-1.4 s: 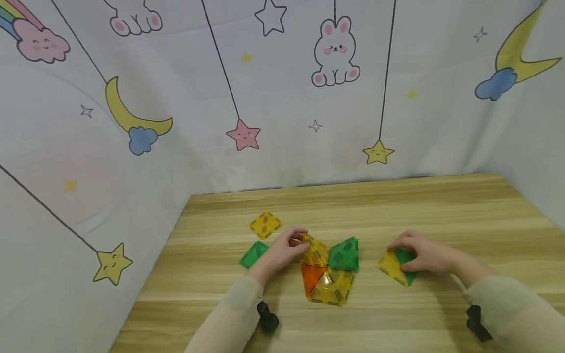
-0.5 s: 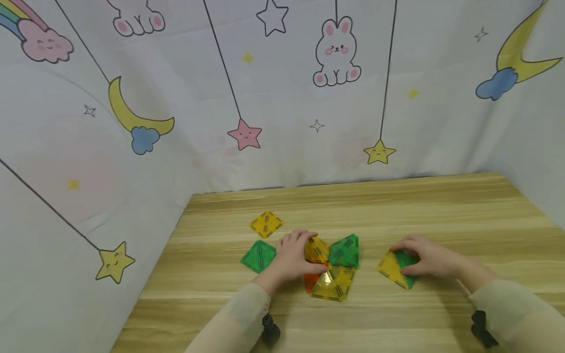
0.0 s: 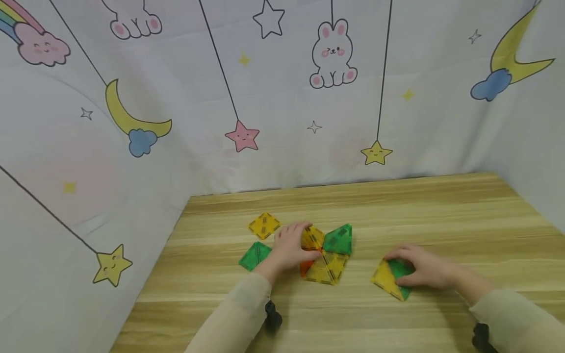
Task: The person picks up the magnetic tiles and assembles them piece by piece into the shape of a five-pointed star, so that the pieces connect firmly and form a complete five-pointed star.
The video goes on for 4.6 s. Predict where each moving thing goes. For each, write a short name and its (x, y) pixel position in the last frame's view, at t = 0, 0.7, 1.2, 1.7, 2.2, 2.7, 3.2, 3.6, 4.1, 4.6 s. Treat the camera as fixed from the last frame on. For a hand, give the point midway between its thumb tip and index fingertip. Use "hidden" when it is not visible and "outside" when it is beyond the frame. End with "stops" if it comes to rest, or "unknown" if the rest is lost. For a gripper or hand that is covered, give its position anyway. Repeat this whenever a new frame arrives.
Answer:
yellow and green magnetic tile pair: (392, 278) (385, 282) (385, 284) (384, 289) (383, 289) (378, 285) (360, 287) (360, 288) (355, 287) (339, 276)
left hand: (311, 236) (343, 258) (365, 284) (366, 286) (364, 287) (363, 283) (347, 278) (353, 278) (341, 274) (319, 265)
right hand: (381, 267) (375, 272) (386, 282) (384, 284) (383, 285) (378, 282) (355, 282) (354, 286) (355, 282) (347, 277)

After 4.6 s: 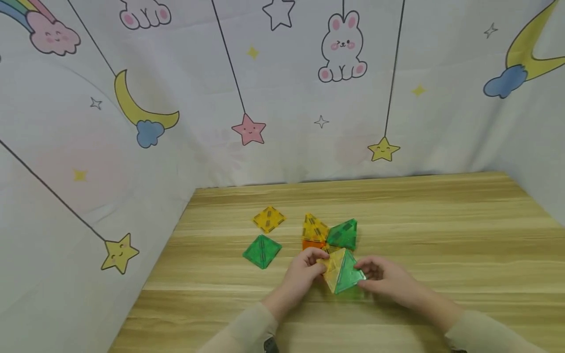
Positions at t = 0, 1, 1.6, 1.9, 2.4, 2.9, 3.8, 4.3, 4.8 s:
yellow and green magnetic tile pair: (343, 272) (317, 255) (312, 259) (307, 257) (306, 255) (308, 255) (314, 248) stops
left hand: (323, 260) (302, 248) (297, 255) (292, 250) (287, 245) (290, 245) (298, 237) (271, 237) (257, 246)
right hand: (350, 273) (322, 259) (315, 241) (313, 244) (311, 241) (324, 242) (333, 240) (335, 242) (339, 242)

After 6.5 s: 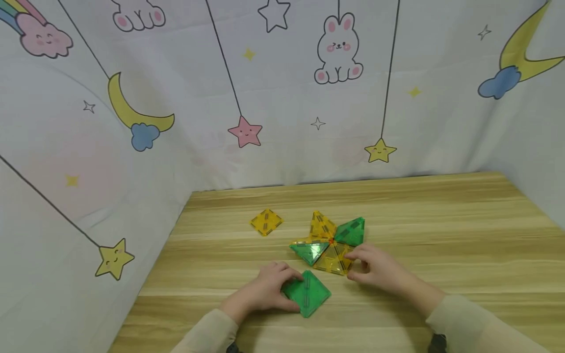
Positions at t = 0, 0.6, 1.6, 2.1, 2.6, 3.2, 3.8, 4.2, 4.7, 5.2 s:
green magnetic tile pair: (306, 293) (326, 299) (321, 296) (322, 287) (325, 273) (330, 268) (327, 266) stops
left hand: (297, 291) (311, 295) (307, 294) (307, 277) (309, 262) (314, 258) (316, 261) (308, 256) (270, 234) (264, 227)
right hand: (340, 266) (340, 288) (331, 291) (332, 284) (333, 270) (335, 268) (332, 268) (332, 270) (333, 273) (332, 275)

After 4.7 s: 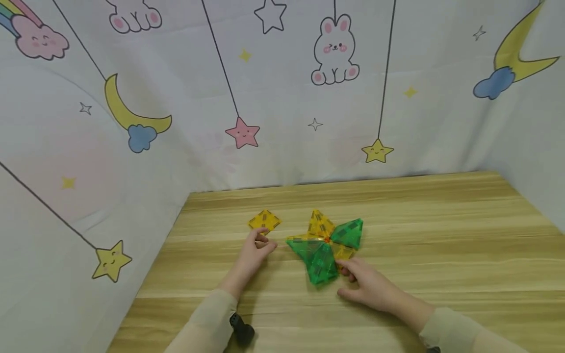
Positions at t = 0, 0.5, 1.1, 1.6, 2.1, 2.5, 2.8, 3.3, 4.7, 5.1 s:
yellow magnetic tile pair: (264, 222) (265, 223) (264, 233) (267, 243) (271, 264) (279, 283) (281, 289) (281, 288) (267, 291) (267, 277)
left hand: (268, 234) (262, 228) (260, 234) (263, 242) (267, 262) (275, 278) (275, 284) (275, 284) (254, 287) (253, 272)
right hand: (330, 274) (330, 276) (330, 275) (332, 275) (332, 274) (333, 274) (322, 283) (292, 278) (273, 283) (273, 270)

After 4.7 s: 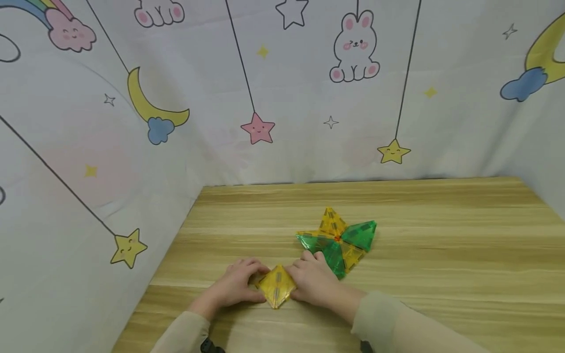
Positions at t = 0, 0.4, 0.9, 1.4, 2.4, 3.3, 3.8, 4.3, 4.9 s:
yellow magnetic tile pair: (277, 286) (277, 272) (288, 259) (311, 253) (330, 233) (341, 231) (343, 236) (355, 241) (362, 248)
left hand: (264, 282) (264, 268) (274, 254) (296, 244) (316, 230) (324, 229) (324, 222) (336, 227) (342, 238)
right hand: (283, 280) (284, 267) (297, 257) (320, 249) (333, 238) (347, 228) (352, 232) (361, 239) (366, 248)

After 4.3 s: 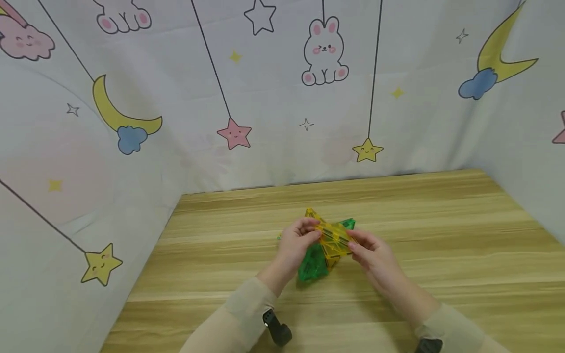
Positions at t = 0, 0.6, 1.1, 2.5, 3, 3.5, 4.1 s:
yellow magnetic tile pair: (334, 239) (341, 245) (342, 255) (336, 259) (335, 261) (335, 260) hidden
left hand: (315, 226) (321, 237) (319, 241) (279, 236) stops
right hand: (339, 237) (345, 245) (343, 253) (338, 260) stops

